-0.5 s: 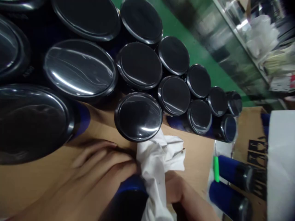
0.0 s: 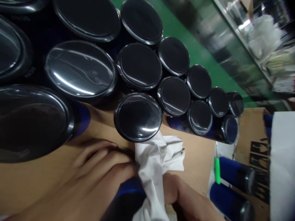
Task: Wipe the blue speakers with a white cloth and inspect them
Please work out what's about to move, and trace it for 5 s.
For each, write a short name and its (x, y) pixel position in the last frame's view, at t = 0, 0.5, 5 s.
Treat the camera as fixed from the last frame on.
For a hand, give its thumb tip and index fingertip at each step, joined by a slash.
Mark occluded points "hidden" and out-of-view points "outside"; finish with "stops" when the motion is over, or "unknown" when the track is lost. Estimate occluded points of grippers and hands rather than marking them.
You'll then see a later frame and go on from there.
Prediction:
white cloth: (152, 177) (141, 183) (143, 195)
right hand: (158, 207)/(166, 220) (143, 196)/(160, 213) (148, 199)/(155, 213)

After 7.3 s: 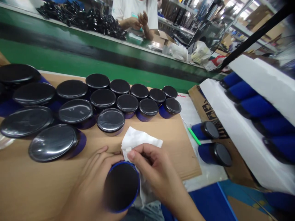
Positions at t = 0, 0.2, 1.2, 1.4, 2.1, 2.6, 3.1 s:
white cloth: (140, 166) (146, 160) (139, 169) (137, 167) (144, 170) (153, 152) (141, 180)
left hand: (120, 182)/(125, 160) (122, 182)/(125, 159) (129, 178)/(127, 158) (129, 179)/(127, 159) (123, 185)/(126, 161) (120, 184)/(124, 160) (124, 186)/(126, 161)
right hand: (131, 152)/(132, 163) (143, 144)/(134, 153) (133, 166)/(135, 167) (131, 166)/(131, 173) (137, 175)/(143, 162) (158, 152)/(147, 153) (136, 171)/(126, 171)

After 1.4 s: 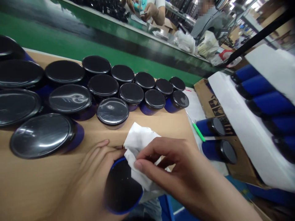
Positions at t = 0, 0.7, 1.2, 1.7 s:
white cloth: (143, 165) (152, 168) (164, 149) (149, 180)
left hand: (131, 174)/(129, 154) (124, 180)/(128, 156) (121, 179)/(126, 155) (125, 181)/(128, 156)
right hand: (135, 162)/(136, 170) (147, 176)/(149, 159) (171, 150)/(157, 150) (142, 169)/(131, 169)

